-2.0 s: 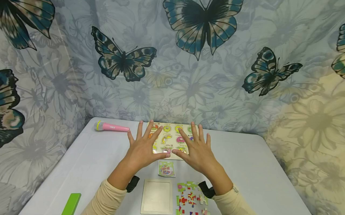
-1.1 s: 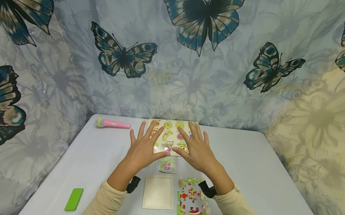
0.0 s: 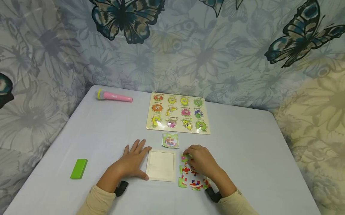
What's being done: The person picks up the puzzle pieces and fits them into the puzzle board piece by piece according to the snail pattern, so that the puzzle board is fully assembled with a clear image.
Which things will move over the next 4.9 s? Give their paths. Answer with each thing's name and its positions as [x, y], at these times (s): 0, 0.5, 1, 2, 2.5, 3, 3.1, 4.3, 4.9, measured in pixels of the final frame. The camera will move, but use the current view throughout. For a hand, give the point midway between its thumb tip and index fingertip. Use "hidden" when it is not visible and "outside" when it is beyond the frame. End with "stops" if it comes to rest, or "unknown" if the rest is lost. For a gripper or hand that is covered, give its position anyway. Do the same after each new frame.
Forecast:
green corner puzzle piece with pink flower: hidden [175, 155] [154, 154] stops
green edge puzzle piece with red tab: hidden hidden [192, 157] [194, 157] [194, 157] [186, 156] [179, 157] [163, 155] [163, 155]

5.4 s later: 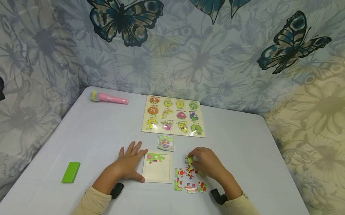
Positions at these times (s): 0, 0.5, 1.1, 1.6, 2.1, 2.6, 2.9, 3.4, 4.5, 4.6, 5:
green corner puzzle piece with white spots: [189, 160] [167, 160] stops
edge puzzle piece with red shell patch: [180, 173] [180, 173] [180, 173] [180, 173] [179, 172] [170, 168] [153, 166] stops
right hand: [194, 162] [172, 161] [172, 161] [182, 166] [185, 173] [175, 170] [159, 168] [156, 167] [196, 174] stops

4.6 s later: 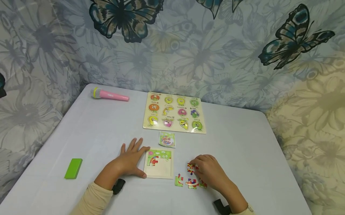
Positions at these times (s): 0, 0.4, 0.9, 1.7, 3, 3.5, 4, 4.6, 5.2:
red and orange center puzzle piece: [191, 168] [190, 169] [165, 165] [159, 162] stops
green and cream edge puzzle piece: [200, 169] [200, 169] [200, 169] [200, 169] [201, 169] [186, 165] [167, 163] stops
right hand: [197, 170] [196, 170] [172, 166] [167, 165] [208, 170] [194, 167] [174, 167] [173, 166] [183, 183]

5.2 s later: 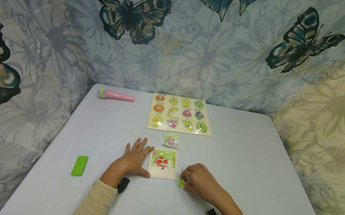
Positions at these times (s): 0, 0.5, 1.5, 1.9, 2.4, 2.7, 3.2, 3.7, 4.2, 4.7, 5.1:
green corner puzzle piece with shell rim: [182, 182] [182, 182] [153, 170] stops
edge puzzle piece with purple and red stripes: [196, 185] [196, 185] [196, 185] [196, 185] [196, 185] [196, 185] [194, 184] [193, 183] [190, 181] [162, 171] [161, 170]
right hand: [187, 185] [188, 184] [160, 172] [159, 171] [159, 176] [159, 174] [163, 174] [198, 185] [196, 183] [169, 175] [167, 172]

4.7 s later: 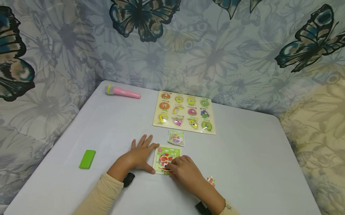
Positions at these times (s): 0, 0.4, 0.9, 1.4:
right hand: [174, 172] [173, 170] [177, 172] [210, 185]

